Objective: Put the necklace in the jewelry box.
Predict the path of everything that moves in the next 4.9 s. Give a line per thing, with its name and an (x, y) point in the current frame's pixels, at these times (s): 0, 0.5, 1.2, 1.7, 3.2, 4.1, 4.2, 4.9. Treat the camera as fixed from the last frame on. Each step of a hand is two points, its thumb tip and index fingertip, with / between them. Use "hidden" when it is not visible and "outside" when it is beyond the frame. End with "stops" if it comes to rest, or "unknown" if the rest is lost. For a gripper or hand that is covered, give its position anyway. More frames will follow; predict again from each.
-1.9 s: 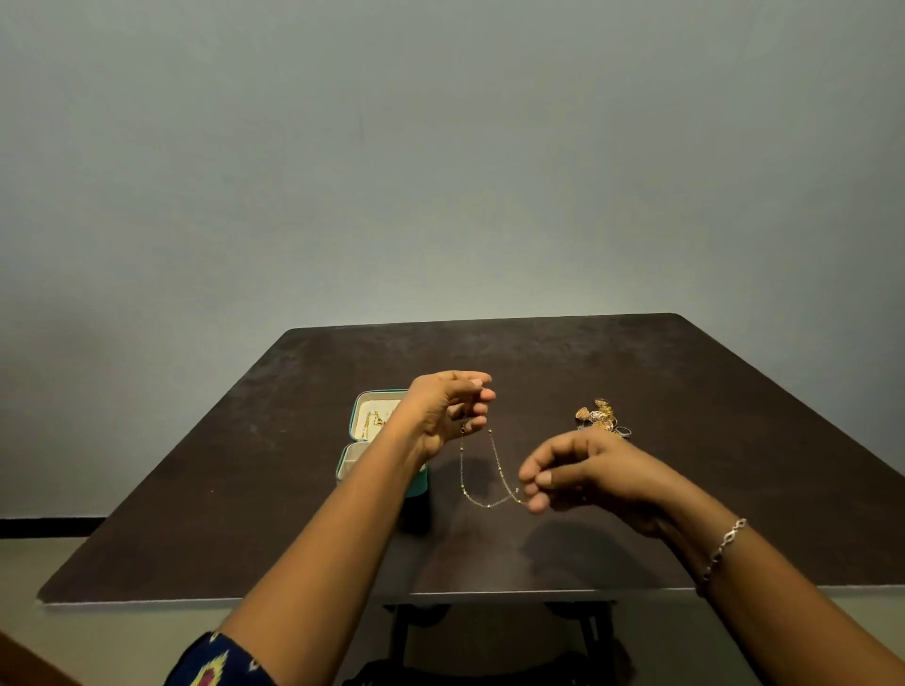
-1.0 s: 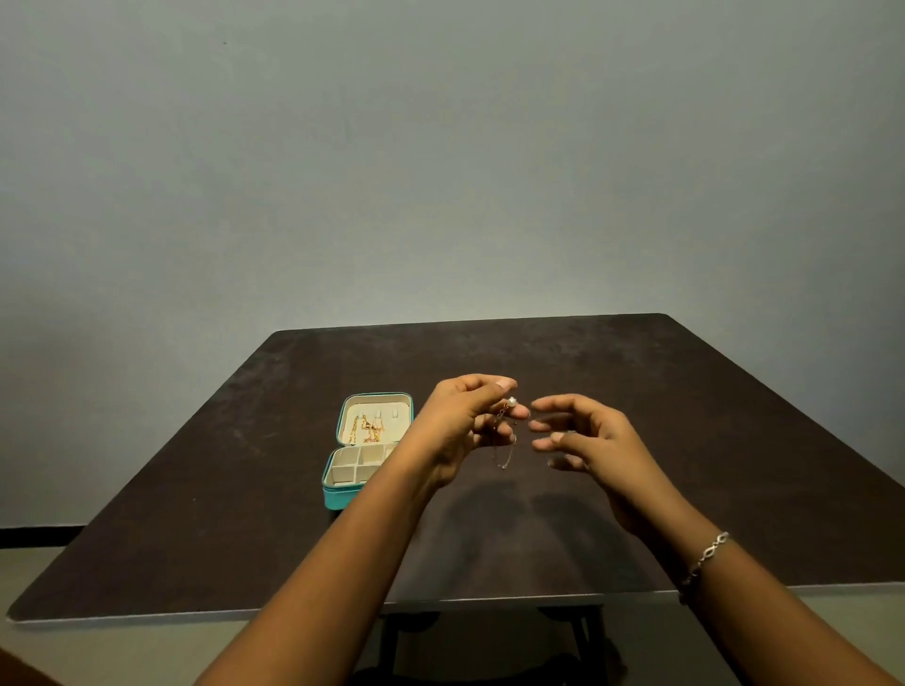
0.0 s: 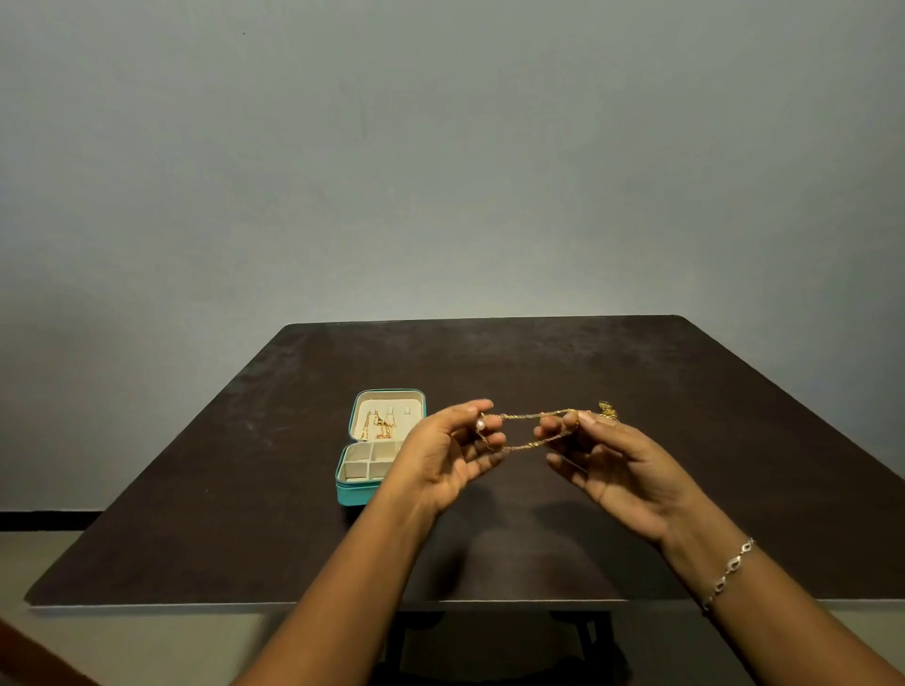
thin gold necklace with pearl: (526, 429) (563, 473) (560, 480) (521, 428) (421, 415) (425, 418) (439, 420) (439, 420)
left hand: (481, 410)/(496, 406) (389, 380)/(396, 387) (362, 425)/(350, 434) (361, 424)/(360, 418) (365, 423)/(364, 416) (366, 424)/(365, 414) (366, 423)/(365, 414) (365, 425)/(365, 403)
right hand: (587, 428)/(564, 422) (580, 427)/(567, 435) (564, 435)/(549, 445) (510, 382)/(499, 392) (413, 409)/(405, 390) (414, 383)/(414, 370) (412, 377)/(412, 368) (425, 414)/(410, 406)

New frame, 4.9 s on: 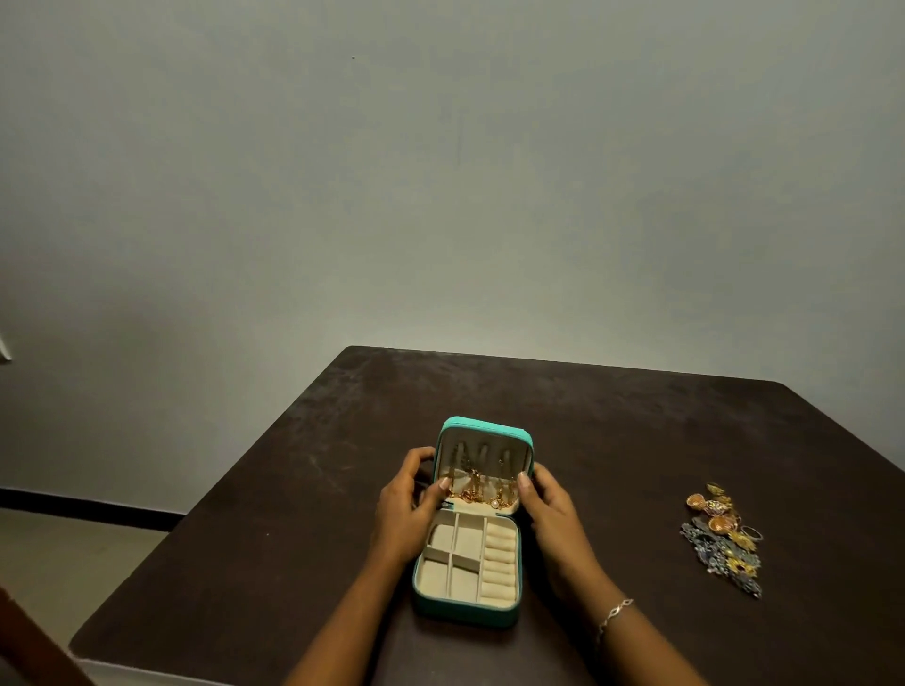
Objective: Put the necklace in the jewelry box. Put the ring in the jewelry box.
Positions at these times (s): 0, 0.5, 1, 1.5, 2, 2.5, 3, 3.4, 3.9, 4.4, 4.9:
teal jewelry box: (475, 521) (512, 514) (512, 519) (520, 519) stops
thin silver ring: (752, 535) (752, 535) (752, 535) (752, 535) (752, 535) (752, 535) (770, 542) (720, 568) (725, 576) (712, 578) (570, 519)
left hand: (445, 479)/(447, 454) (458, 498)/(470, 484) (461, 507)/(469, 485) (461, 495)/(456, 480) (608, 452)/(609, 435) (688, 544)/(694, 530) (699, 556)/(702, 538) (708, 567)/(712, 562) (716, 576)/(705, 567) (531, 521)/(516, 508) (519, 572)/(504, 515)
right hand: (515, 477)/(498, 464) (547, 458)/(527, 451) (568, 473)/(546, 471) (694, 575)/(670, 542) (773, 568)/(755, 542) (763, 546)/(746, 523) (770, 544)/(768, 546) (738, 569)/(722, 570) (740, 574)/(723, 575) (716, 581)/(714, 581) (574, 520)/(571, 517)

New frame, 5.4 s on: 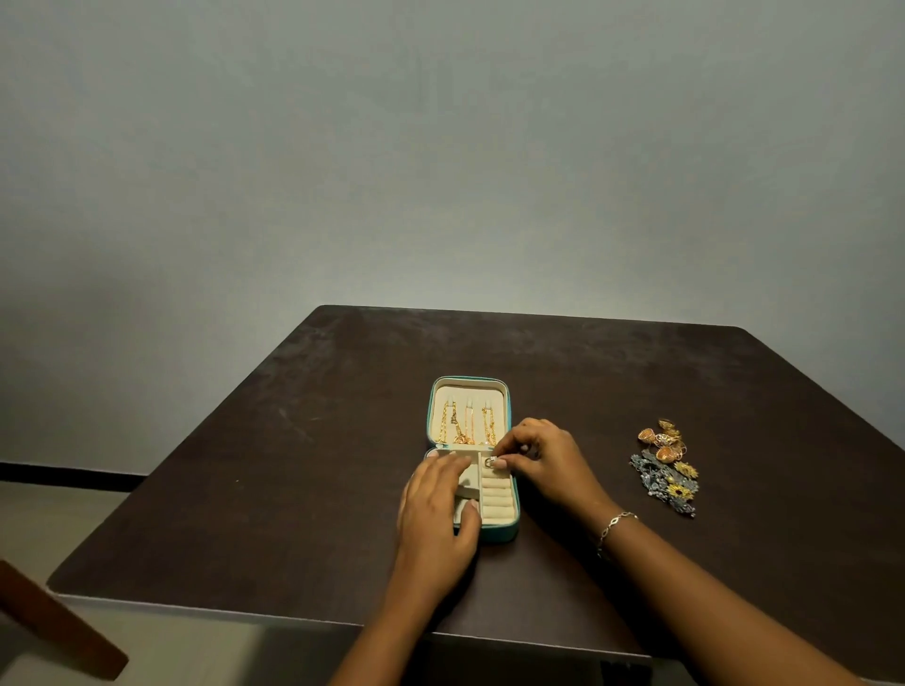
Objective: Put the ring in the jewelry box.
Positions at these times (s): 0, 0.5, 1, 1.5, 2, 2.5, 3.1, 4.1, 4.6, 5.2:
gold ring: hidden hidden hidden hidden hidden (676, 439) (676, 440) (606, 472) (595, 492) (595, 490)
left hand: (467, 501)/(469, 453) (471, 497)/(474, 456) (471, 500)/(476, 458) (478, 492)/(482, 477) (558, 508)/(549, 471) (601, 502)/(593, 472) (611, 522)/(603, 496) (616, 499)/(601, 473) (588, 488)/(591, 489) (594, 494)/(590, 489)
right hand: (496, 458)/(492, 455) (517, 457)/(494, 449) (527, 459)/(498, 449) (549, 475)/(533, 468) (666, 476)/(654, 463) (693, 452)/(678, 442) (678, 440)/(679, 442) (613, 473)/(610, 458) (605, 495)/(596, 483) (605, 489)/(587, 480)

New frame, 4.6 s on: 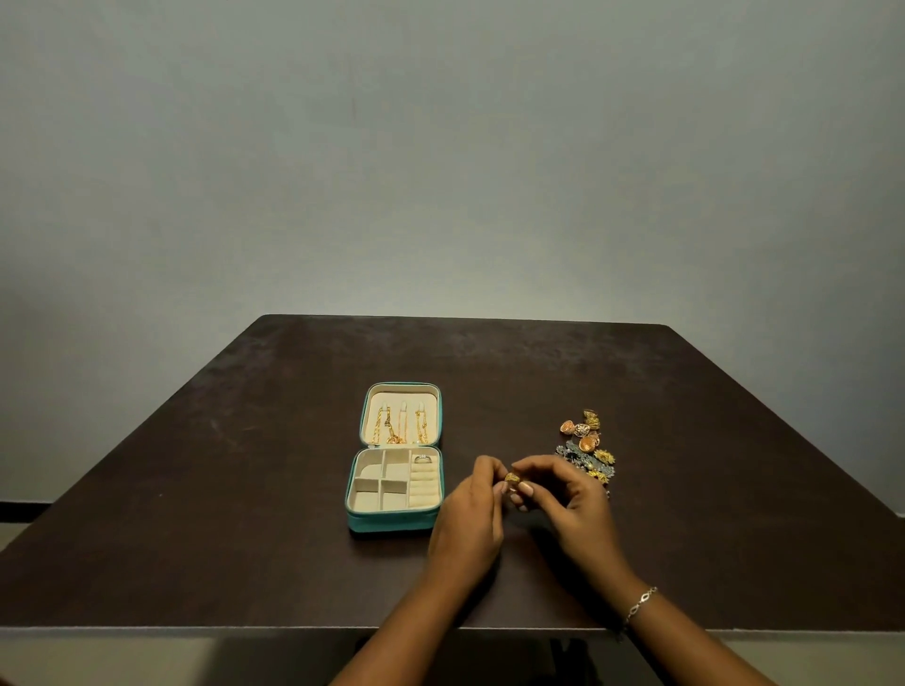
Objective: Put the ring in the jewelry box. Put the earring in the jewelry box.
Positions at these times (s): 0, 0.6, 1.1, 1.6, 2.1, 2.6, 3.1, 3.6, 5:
gold ring: (512, 481) (508, 477) (451, 447) (414, 462) (409, 470) stops
gold ring: (591, 419) (591, 419) (591, 419) (591, 419) (591, 419) (591, 419) (591, 419) (591, 419) (567, 425)
left hand: (506, 477)/(509, 478) (507, 482)/(505, 478) (393, 464)/(401, 451) (376, 480)/(391, 464) (398, 477)/(402, 449) (401, 501)/(405, 478) (391, 501)/(400, 467) (443, 485)/(452, 455) (529, 467)/(525, 455)
right hand: (522, 483)/(512, 472) (516, 477)/(504, 469) (455, 447)/(450, 445) (417, 463)/(417, 456) (414, 468)/(411, 461) (442, 476)/(417, 470) (458, 473)/(433, 463) (530, 496)/(519, 489) (568, 430)/(566, 435)

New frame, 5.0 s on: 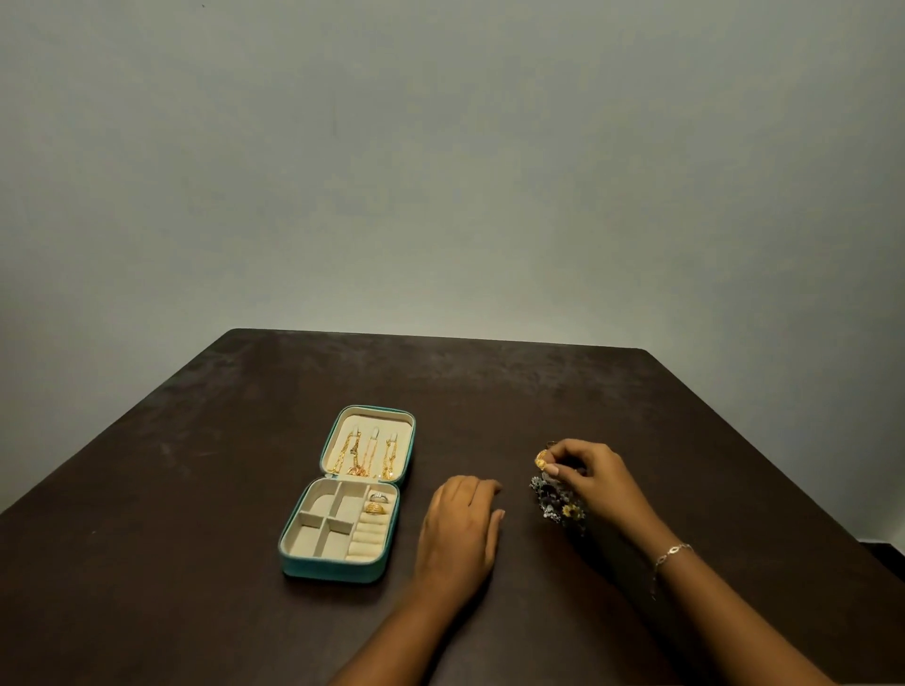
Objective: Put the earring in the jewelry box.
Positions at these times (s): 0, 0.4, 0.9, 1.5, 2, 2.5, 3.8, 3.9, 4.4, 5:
gold ring: (543, 461) (504, 517) (474, 509) (415, 492) (373, 513) (366, 521) hidden hidden (373, 520) (373, 520)
left hand: (502, 508)/(498, 493) (494, 513)/(492, 514) (465, 504)/(467, 510) (368, 482)/(381, 475) (337, 538)/(351, 513) (347, 542)/(354, 524) (409, 538)/(406, 505) (450, 541)/(447, 504) (496, 516)/(498, 496) (496, 511)/(499, 494)
right hand: (543, 466)/(541, 472) (509, 518)/(503, 520) (479, 512)/(476, 511) (421, 491)/(418, 488) (381, 506)/(379, 496) (372, 523)/(374, 509) (484, 564)/(454, 542) (506, 563)/(479, 541) (574, 450)/(556, 445) (556, 435)/(550, 438)

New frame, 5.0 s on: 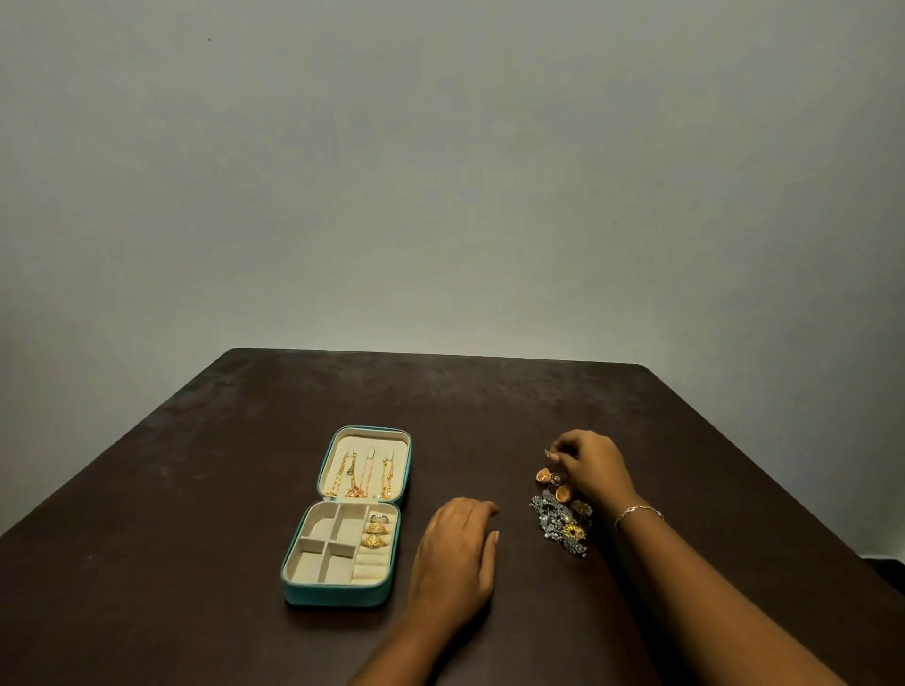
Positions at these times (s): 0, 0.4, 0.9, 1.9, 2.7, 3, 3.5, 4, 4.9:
gold ring: (552, 455) (507, 525) (480, 549) (400, 524) (369, 547) (368, 552) stops
left hand: (496, 533)/(499, 515) (492, 537)/(499, 513) (473, 540)/(475, 541) (366, 518)/(376, 506) (341, 558)/(353, 542) (341, 564)/(358, 550) (338, 568)/(356, 552) (334, 565)/(352, 549) (493, 542)/(491, 519)
right hand: (555, 453)/(550, 456) (507, 523)/(503, 526) (483, 546)/(481, 546) (410, 524)/(405, 515) (380, 558)/(378, 540) (381, 568)/(376, 546) (398, 561)/(377, 550) (410, 569)/(383, 548) (578, 504)/(568, 495)

